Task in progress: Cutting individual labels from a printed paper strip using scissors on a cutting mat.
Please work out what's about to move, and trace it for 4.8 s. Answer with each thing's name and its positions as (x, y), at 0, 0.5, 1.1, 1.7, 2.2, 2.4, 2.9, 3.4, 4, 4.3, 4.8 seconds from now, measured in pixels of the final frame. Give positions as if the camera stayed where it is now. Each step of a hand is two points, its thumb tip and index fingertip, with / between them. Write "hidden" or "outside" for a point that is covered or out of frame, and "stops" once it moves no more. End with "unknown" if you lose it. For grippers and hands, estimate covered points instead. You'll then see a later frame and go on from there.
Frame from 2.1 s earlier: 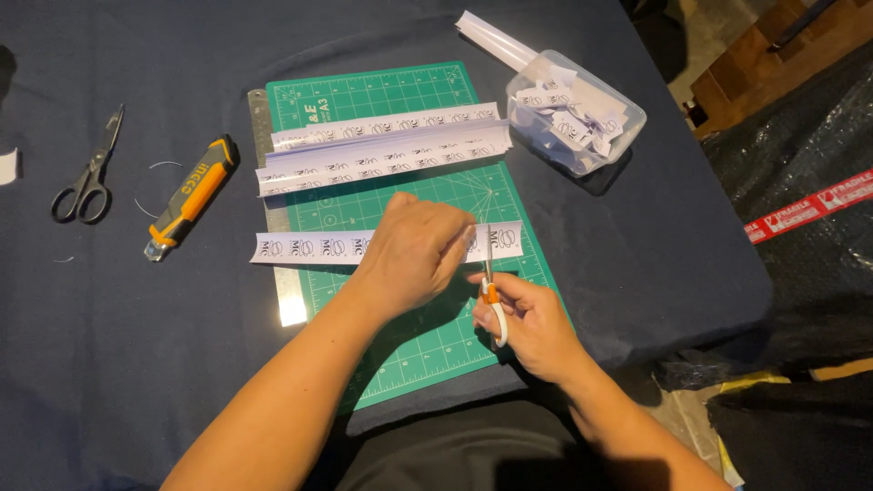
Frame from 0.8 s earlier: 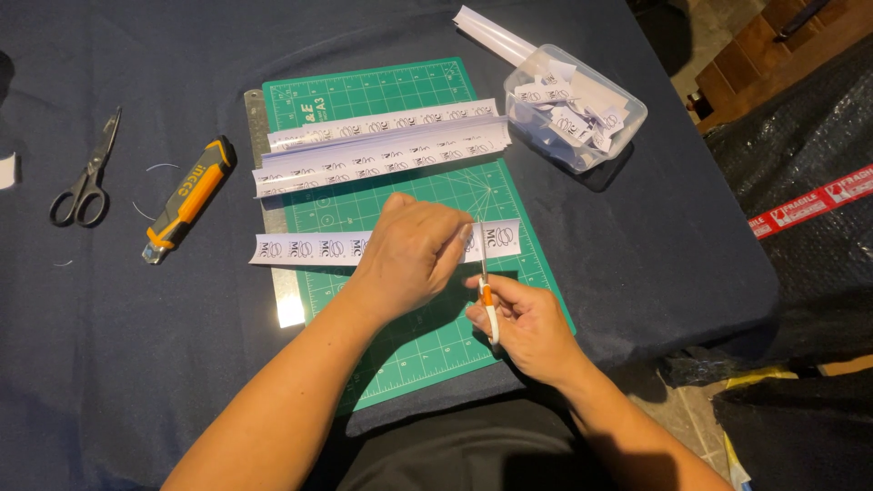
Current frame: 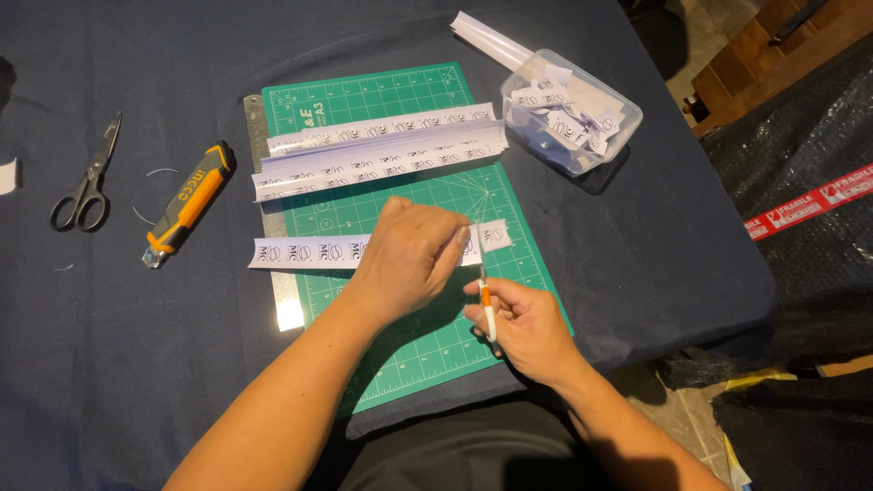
white and orange scissors: (484, 291) (543, 229) (489, 291) (487, 291) (485, 290) (484, 290) (484, 291) (536, 238) (492, 297) stops
printed label strip: (366, 251) (396, 244) (394, 244) (400, 246) (400, 244) (399, 244) (382, 246) (407, 248) (418, 244) stops
left hand: (464, 229)/(461, 244) (460, 233)/(444, 243) (460, 231)/(441, 249) (467, 233)/(455, 248) (464, 229)/(463, 242) (464, 229)/(459, 242) (463, 228)/(456, 248) (473, 245)/(458, 249) (463, 236)/(444, 251) (466, 234)/(454, 249) (468, 237)/(455, 249)
right hand: (466, 312)/(467, 291) (508, 243)/(519, 219) (470, 313)/(464, 287) (467, 312)/(463, 285) (467, 312)/(464, 286) (466, 312)/(465, 287) (465, 312)/(466, 292) (500, 257)/(511, 230) (473, 318)/(469, 290) stops

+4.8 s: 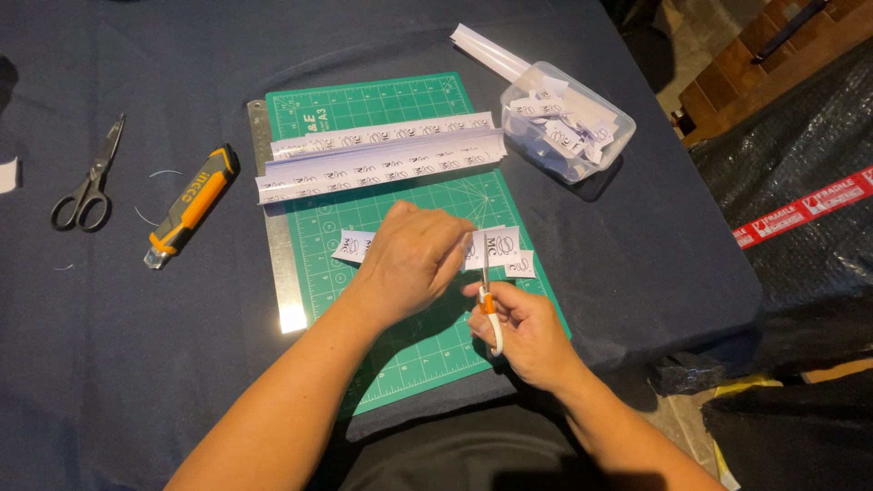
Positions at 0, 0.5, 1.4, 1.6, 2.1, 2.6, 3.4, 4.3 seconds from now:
white and orange scissors: (487, 297) (485, 296) (497, 290) (519, 250) (505, 297) (483, 296) (482, 296) (509, 269)
left hand: (472, 239)/(458, 251) (470, 238)/(456, 252) (472, 242)/(456, 255) (485, 257)/(468, 261) (456, 230)/(441, 245) (464, 239)/(448, 256) (467, 235)/(451, 253) (473, 252)/(455, 261)
right hand: (469, 318)/(465, 292) (468, 318)/(468, 294) (476, 303)/(477, 286) (482, 270)/(492, 245) (486, 314)/(480, 293) (465, 317)/(463, 292) (463, 315)/(464, 297) (481, 283)/(482, 267)

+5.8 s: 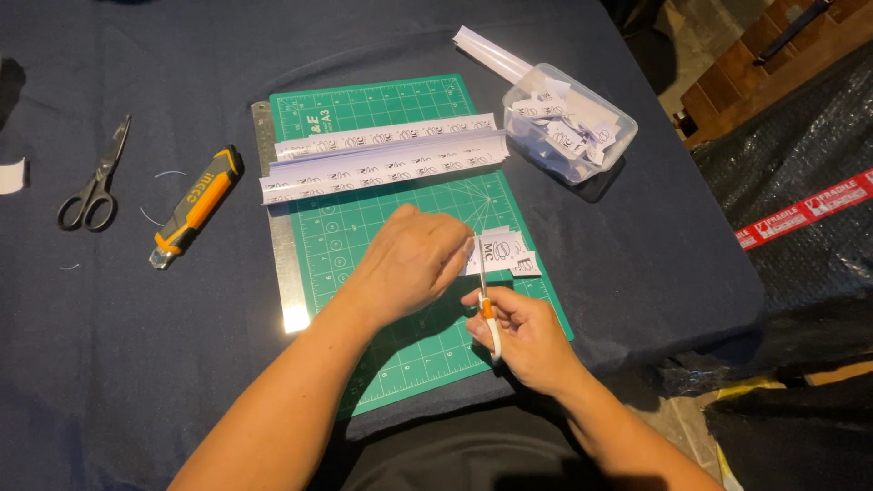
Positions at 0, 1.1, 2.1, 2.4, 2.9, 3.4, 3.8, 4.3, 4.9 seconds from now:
white and orange scissors: (486, 303) (485, 302) (496, 304) (487, 300) (487, 302) (485, 302) (484, 301) (510, 274) (530, 265)
printed label strip: (475, 254) (470, 258) (474, 247) (477, 253) (478, 256) (476, 255) (475, 255) (477, 267) (479, 234)
left hand: (466, 242)/(449, 261) (465, 238)/(448, 263) (463, 234)/(445, 257) (467, 241)/(449, 262) (468, 244)/(456, 264) (468, 240)/(457, 262) (467, 240)/(458, 261) (476, 248)/(455, 265) (454, 229)/(463, 237)
right hand: (470, 325)/(467, 302) (466, 321)/(467, 309) (477, 324)/(475, 301) (470, 321)/(468, 296) (470, 322)/(466, 298) (469, 323)/(467, 302) (468, 322)/(468, 305) (483, 292)/(483, 275) (513, 279)/(504, 268)

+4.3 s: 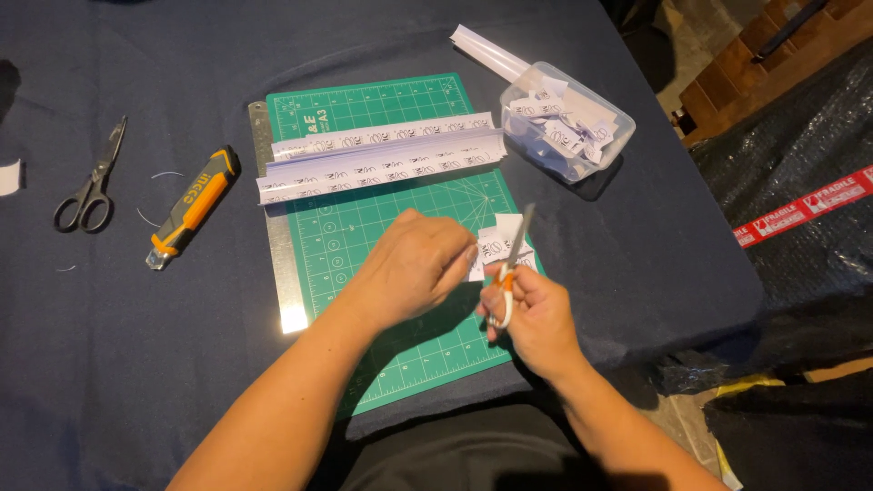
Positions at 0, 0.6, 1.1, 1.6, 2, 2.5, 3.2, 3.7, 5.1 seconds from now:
white and orange scissors: (509, 273) (529, 263) (489, 292) (488, 293) (486, 293) (485, 293) (516, 275) (598, 261) (606, 250)
printed label strip: (475, 266) (477, 232) (484, 243) (484, 245) (483, 244) (479, 244) (468, 246) hidden hidden
small pile of cut labels: (507, 244) (507, 244) (507, 244) (507, 244) (507, 244) (507, 244) (507, 244) (567, 265) hidden
left hand: (474, 247)/(453, 263) (452, 228)/(461, 236) (465, 239)/(468, 244) (465, 241)/(469, 245) (464, 239)/(469, 244) (464, 237)/(469, 242) (461, 237)/(467, 244) (544, 276)/(532, 219) (621, 332)/(581, 335)
right hand: (482, 291)/(481, 274) (512, 278)/(502, 266) (469, 310)/(466, 286) (470, 314)/(466, 289) (467, 314)/(466, 289) (464, 313)/(467, 294) (492, 290)/(492, 281) (572, 266)/(572, 258) (581, 264)/(573, 257)

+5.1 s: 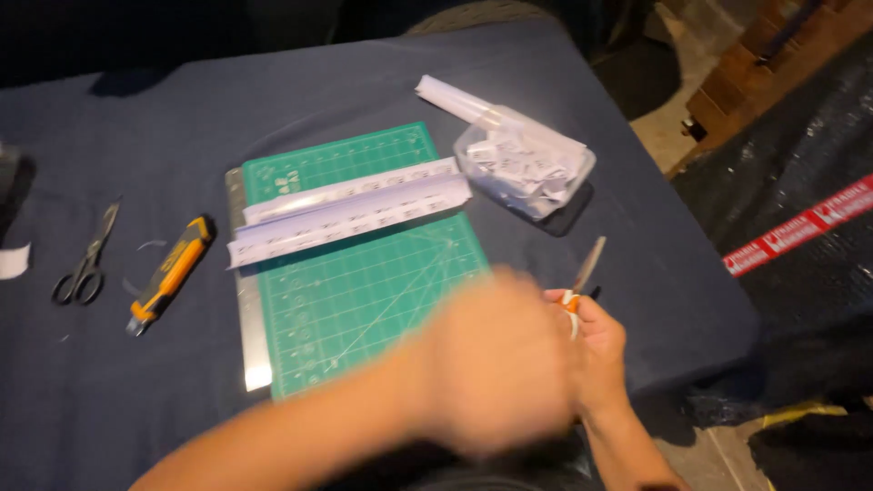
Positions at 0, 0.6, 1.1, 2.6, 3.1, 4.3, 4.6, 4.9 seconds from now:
white and orange scissors: (577, 292) (563, 302) (563, 300) (539, 301) (476, 330) (446, 335) stops
printed label strip: (352, 222) (352, 222) (360, 223) (356, 295) (324, 302) stops
left hand: (563, 390)/(525, 391) (513, 427)/(532, 367) (367, 238)/(361, 243) (413, 265)/(411, 268) (394, 267)/(383, 285) (406, 278)/(406, 292) (405, 279)/(414, 285) (405, 280)/(418, 286)
right hand: (551, 308)/(546, 299) (541, 311)/(538, 304) (539, 310)/(540, 296) (513, 315)/(523, 285) (463, 359)/(462, 319) (432, 361)/(427, 328) stops

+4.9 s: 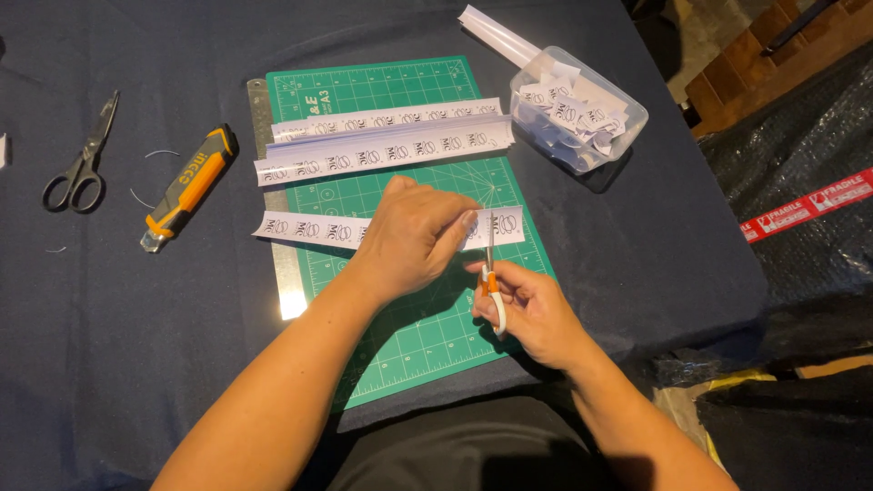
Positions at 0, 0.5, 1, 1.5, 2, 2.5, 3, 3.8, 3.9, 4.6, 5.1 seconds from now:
white and orange scissors: (492, 278) (490, 281) (487, 281) (487, 281) (488, 282) (533, 227) (517, 274) (490, 280) stops
printed label strip: (387, 232) (389, 231) (389, 232) (389, 231) (373, 232) (383, 233) (396, 222) (408, 228) stops
left hand: (471, 211)/(478, 220) (475, 215)/(474, 225) (473, 213)/(473, 228) (474, 214)/(470, 233) (472, 215)/(469, 231) (485, 229)/(476, 232) (465, 207)/(444, 224) (475, 216)/(468, 227) (474, 217)/(467, 229) (475, 214)/(463, 234) (474, 215)/(459, 235)
right hand: (477, 302)/(468, 271) (475, 306)/(468, 271) (475, 305)/(470, 275) (473, 304)/(469, 275) (472, 301)/(471, 278) (496, 245)/(509, 218) (499, 293)/(490, 273) (472, 299)/(468, 274) (471, 299)/(468, 274) (467, 301)/(467, 282) (467, 301)/(468, 285)

